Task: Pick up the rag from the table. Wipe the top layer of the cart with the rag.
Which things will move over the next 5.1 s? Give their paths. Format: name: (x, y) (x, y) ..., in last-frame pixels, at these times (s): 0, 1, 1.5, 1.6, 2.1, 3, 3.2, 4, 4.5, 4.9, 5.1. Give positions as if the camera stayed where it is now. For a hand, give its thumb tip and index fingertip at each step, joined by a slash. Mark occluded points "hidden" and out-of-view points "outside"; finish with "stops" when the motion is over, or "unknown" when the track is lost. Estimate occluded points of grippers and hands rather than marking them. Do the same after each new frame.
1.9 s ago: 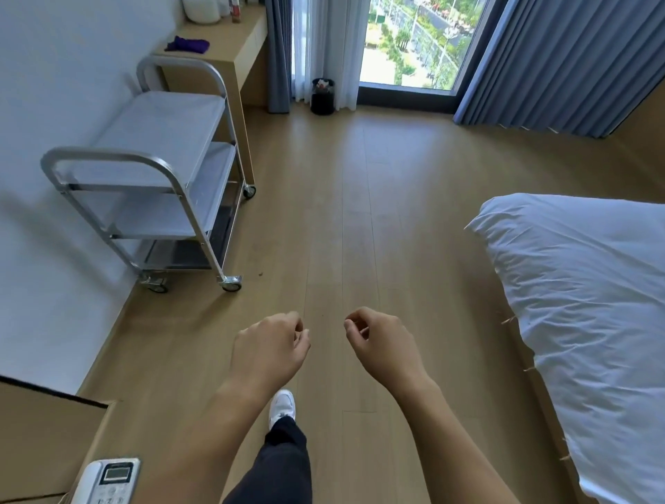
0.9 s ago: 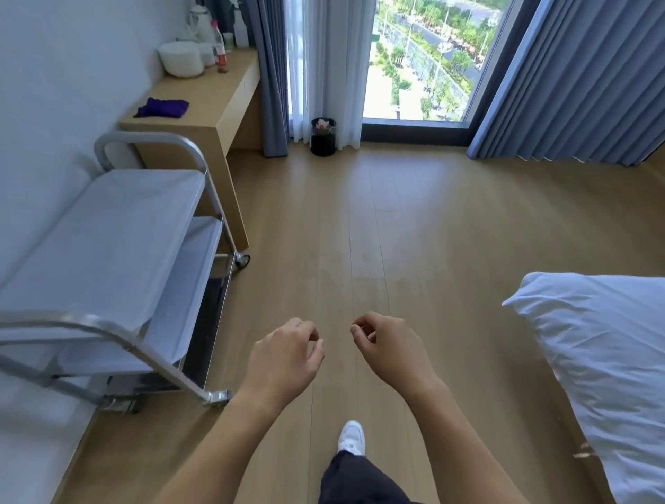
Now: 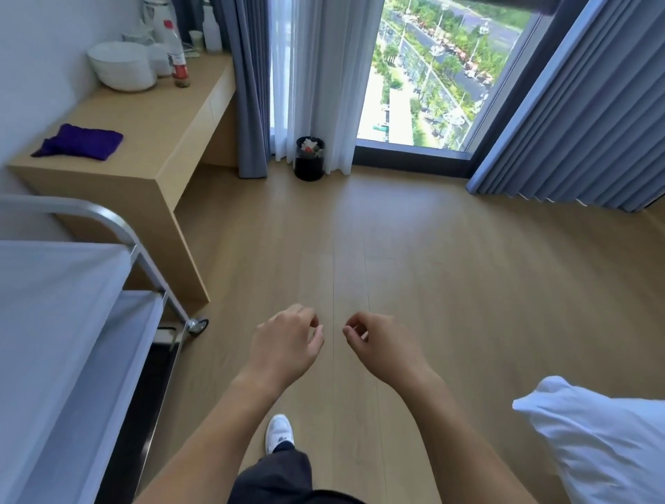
purple rag: (81, 142) (81, 142) (81, 142) (81, 142) (81, 142) (81, 142) (78, 151) (109, 167) (159, 246) (93, 322) (32, 375)
left hand: (322, 324)/(314, 328) (272, 147)/(269, 154) (252, 119)/(251, 126) (242, 112)/(240, 118) (150, 98)/(151, 104) (99, 130)/(102, 136) (101, 133)/(104, 140) (129, 162)/(130, 169) (189, 234)/(193, 247) (141, 304)/(147, 319) (82, 353)/(90, 366)
right hand: (347, 326)/(347, 330) (295, 142)/(294, 150) (271, 114)/(272, 121) (258, 108)/(260, 115) (157, 84)/(160, 91) (79, 133)/(56, 126) (103, 150)/(64, 137) (118, 153)/(102, 144) (164, 229)/(148, 224) (99, 303)/(76, 304) (36, 353)/(7, 356)

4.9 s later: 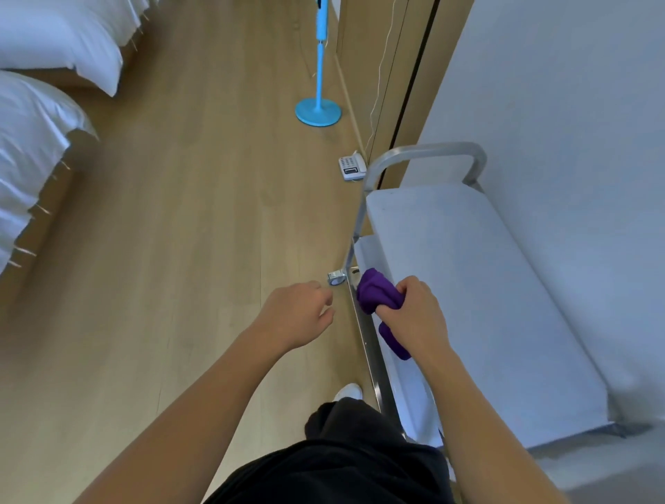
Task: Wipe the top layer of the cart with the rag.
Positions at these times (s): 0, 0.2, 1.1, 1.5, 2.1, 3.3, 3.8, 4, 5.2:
purple rag: (381, 301) (389, 254) (414, 206) (412, 219) (399, 219) (412, 234) (406, 220) (420, 219) (464, 195)
left hand: (334, 303)/(328, 300) (352, 255)/(348, 258) (388, 187)/(390, 189) (381, 204)/(386, 203) (361, 203)/(380, 201) (350, 207)/(374, 207) (367, 210)/(387, 204) (379, 209)/(398, 203) (388, 209)/(402, 201)
right hand: (380, 308)/(394, 298) (391, 259)/(403, 250) (411, 204)/(427, 206) (408, 221)/(418, 212) (384, 226)/(398, 207) (391, 239)/(413, 224) (389, 229)/(406, 208) (407, 228)/(420, 207) (454, 203)/(460, 189)

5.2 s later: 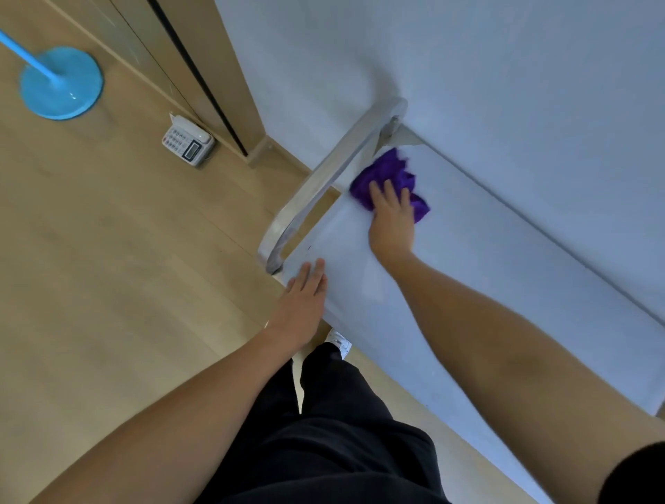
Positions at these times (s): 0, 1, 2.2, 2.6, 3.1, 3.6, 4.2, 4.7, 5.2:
purple rag: (388, 185) (411, 159) (387, 163) (362, 188) (341, 216) (398, 177) (426, 164) (413, 180) (430, 264)
left hand: (316, 301)/(321, 268) (347, 287)/(342, 252) (318, 297)/(332, 264) (308, 305)/(323, 273) (298, 306)/(318, 270) (349, 279)/(357, 249) (353, 284)/(358, 251) (352, 287)/(358, 253) (340, 290)/(354, 251)
right hand: (385, 215)/(377, 183) (411, 184)/(408, 153) (365, 174)/(371, 154) (346, 194)/(347, 177) (338, 230)/(328, 208) (400, 192)/(396, 160) (422, 176)/(422, 142) (399, 201)/(401, 163) (412, 276)/(430, 245)

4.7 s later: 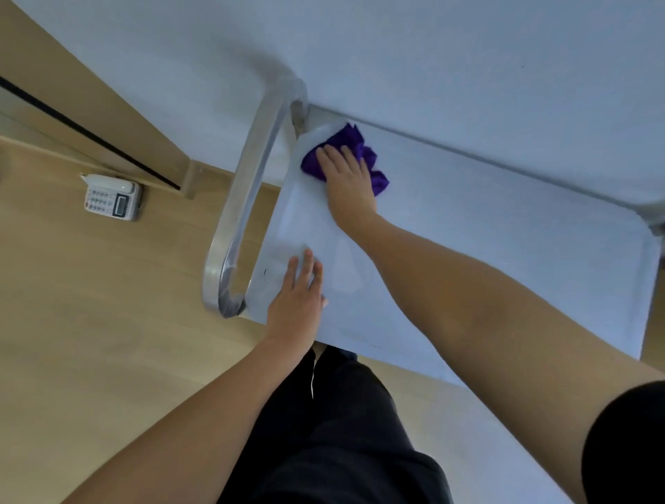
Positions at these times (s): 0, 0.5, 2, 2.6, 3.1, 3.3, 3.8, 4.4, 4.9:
purple rag: (344, 160) (394, 239) (358, 295) (480, 335) (596, 363) (601, 370) (614, 356) (613, 357) (596, 362)
left hand: (326, 294)/(318, 257) (314, 303)/(312, 258) (306, 324)/(311, 284) (413, 366)/(427, 332) (496, 396)/(508, 360) (490, 398)/(506, 361) (484, 389)/(504, 360) (484, 389)/(506, 360) (453, 360)/(474, 337)
right hand: (339, 187)/(325, 147) (381, 258)/(387, 220) (344, 317)/(348, 284) (464, 350)/(478, 319) (589, 389)/(596, 353) (571, 383)/(582, 357) (612, 369)/(619, 345) (593, 379)/(620, 348) (582, 386)/(604, 354)

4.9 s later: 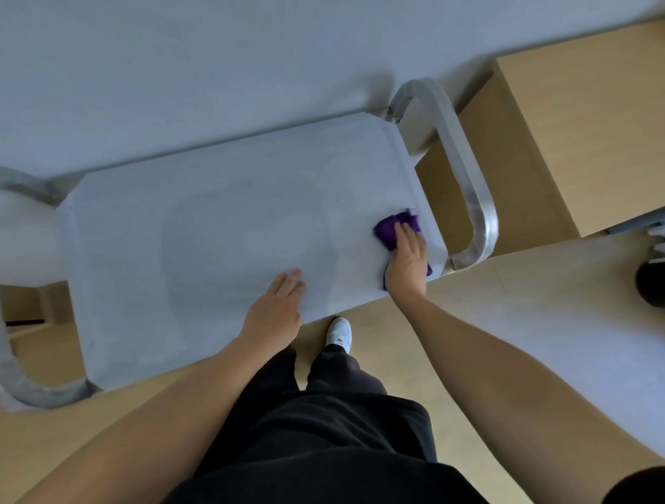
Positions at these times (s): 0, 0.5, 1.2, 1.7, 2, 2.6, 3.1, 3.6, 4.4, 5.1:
purple rag: (400, 235) (298, 246) (310, 235) (413, 222) (421, 218) (425, 218) (408, 171) (397, 146) (330, 203) (327, 179)
left hand: (294, 305)/(302, 276) (225, 320)/(234, 287) (237, 317)/(245, 292) (329, 280)/(340, 256) (343, 274)/(352, 250) (338, 279)/(349, 253) (335, 290)/(348, 262) (336, 288)/(350, 261) (281, 266)/(282, 244) (281, 264)/(281, 233)
right hand: (402, 258)/(401, 225) (311, 269)/(293, 240) (317, 258)/(306, 222) (419, 238)/(428, 211) (421, 224)/(433, 205) (409, 232)/(432, 201) (396, 186)/(413, 154) (383, 173)/(393, 129) (323, 223)/(317, 198) (346, 198)/(325, 172)

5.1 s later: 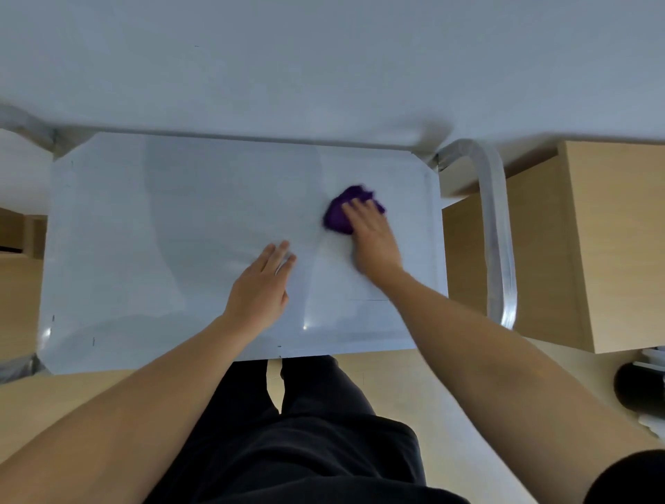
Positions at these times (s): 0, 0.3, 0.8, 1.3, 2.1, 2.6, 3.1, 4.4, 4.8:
purple rag: (353, 211) (357, 203) (406, 176) (417, 164) (320, 211) (381, 249) (342, 235) (357, 193) (332, 192)
left hand: (279, 288)/(289, 255) (305, 285)/(315, 255) (309, 289)/(323, 264) (308, 291)/(325, 264) (281, 295)/(298, 267) (229, 307)/(253, 279) (204, 311)/(230, 282) (202, 309)/(225, 280) (183, 308)/(209, 281)
right hand: (366, 237)/(354, 204) (351, 231)/(350, 188) (392, 194)/(401, 156) (408, 187)/(419, 147) (318, 242)/(310, 200) (371, 279)/(383, 240) (346, 246)/(355, 230) (361, 188)/(368, 175) (340, 198)/(337, 177)

